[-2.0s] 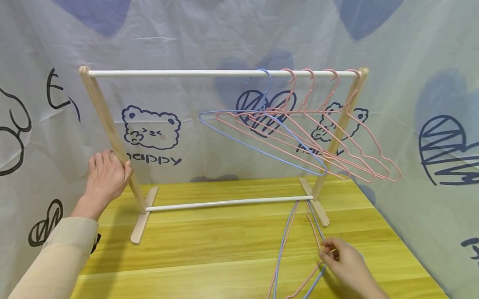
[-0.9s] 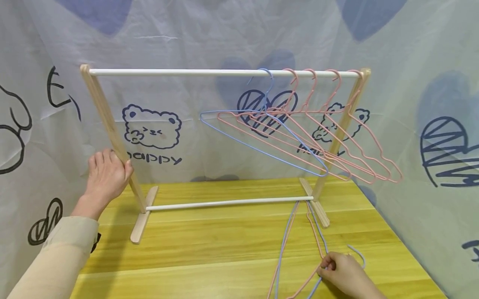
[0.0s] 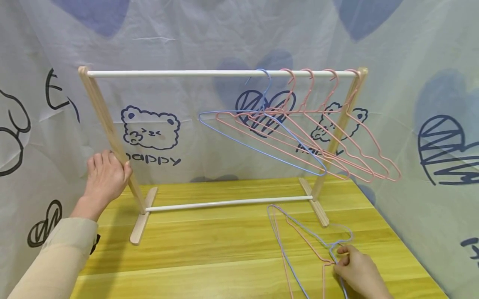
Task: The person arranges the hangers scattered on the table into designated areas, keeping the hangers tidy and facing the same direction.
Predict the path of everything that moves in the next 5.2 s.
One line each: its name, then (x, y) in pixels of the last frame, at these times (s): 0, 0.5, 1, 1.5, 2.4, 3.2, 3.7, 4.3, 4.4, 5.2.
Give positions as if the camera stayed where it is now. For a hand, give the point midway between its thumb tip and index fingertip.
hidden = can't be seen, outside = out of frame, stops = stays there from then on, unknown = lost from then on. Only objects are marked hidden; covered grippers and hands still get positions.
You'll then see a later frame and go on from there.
blue wire hanger: (312, 258) (307, 253) (299, 252) (293, 248) (283, 223) (275, 179) (269, 150) (258, 132) (257, 130) (250, 123)
right hand: (329, 255) (326, 242) (316, 237) (308, 235) (300, 213) (293, 174) (287, 146) (275, 124) (273, 121) (261, 112)

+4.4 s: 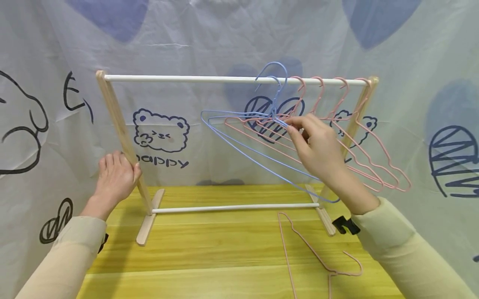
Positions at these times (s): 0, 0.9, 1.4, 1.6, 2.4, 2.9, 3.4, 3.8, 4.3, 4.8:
blue wire hanger: (266, 135) (260, 128) (255, 131) (253, 133) (251, 140) (252, 141) (251, 139) stops
right hand: (283, 127) (271, 117) (265, 119) (264, 120) (261, 126) (261, 128) (262, 129) (267, 127) (281, 130) (297, 147)

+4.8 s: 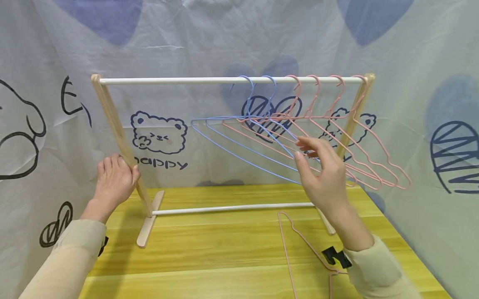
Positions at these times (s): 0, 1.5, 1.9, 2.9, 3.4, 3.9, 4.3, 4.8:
right hand: (293, 146) (313, 218) (311, 235) (322, 264) (325, 280) (327, 285) (332, 284) (333, 282)

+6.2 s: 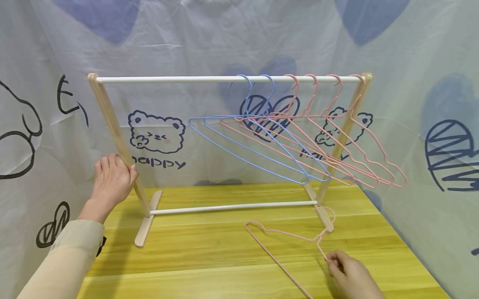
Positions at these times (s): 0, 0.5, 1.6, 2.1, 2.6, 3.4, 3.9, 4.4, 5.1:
pink wire hanger: (305, 260) (294, 256) (266, 240) (262, 224) (255, 204) (245, 169) (234, 151) (225, 137) (222, 126)
right hand: (319, 254) (309, 250) (281, 233) (275, 217) (271, 201) (261, 166) (249, 148) (240, 129) (233, 118)

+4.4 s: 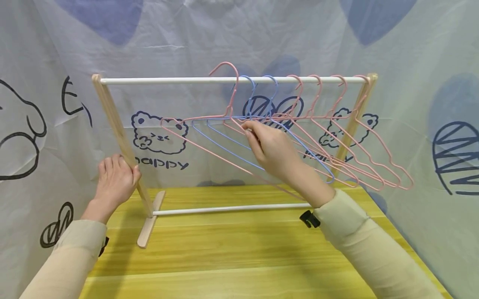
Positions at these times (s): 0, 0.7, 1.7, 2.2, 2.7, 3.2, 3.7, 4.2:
pink wire hanger: (228, 138) (225, 127) (223, 138) (221, 142) (221, 142) (220, 141) stops
left hand: (135, 169) (136, 169) (136, 170) (136, 169) (136, 170) (136, 169) (131, 162) (125, 175)
right hand: (243, 131) (236, 119) (231, 127) (230, 131) (230, 132) (233, 134) (249, 136) (287, 152)

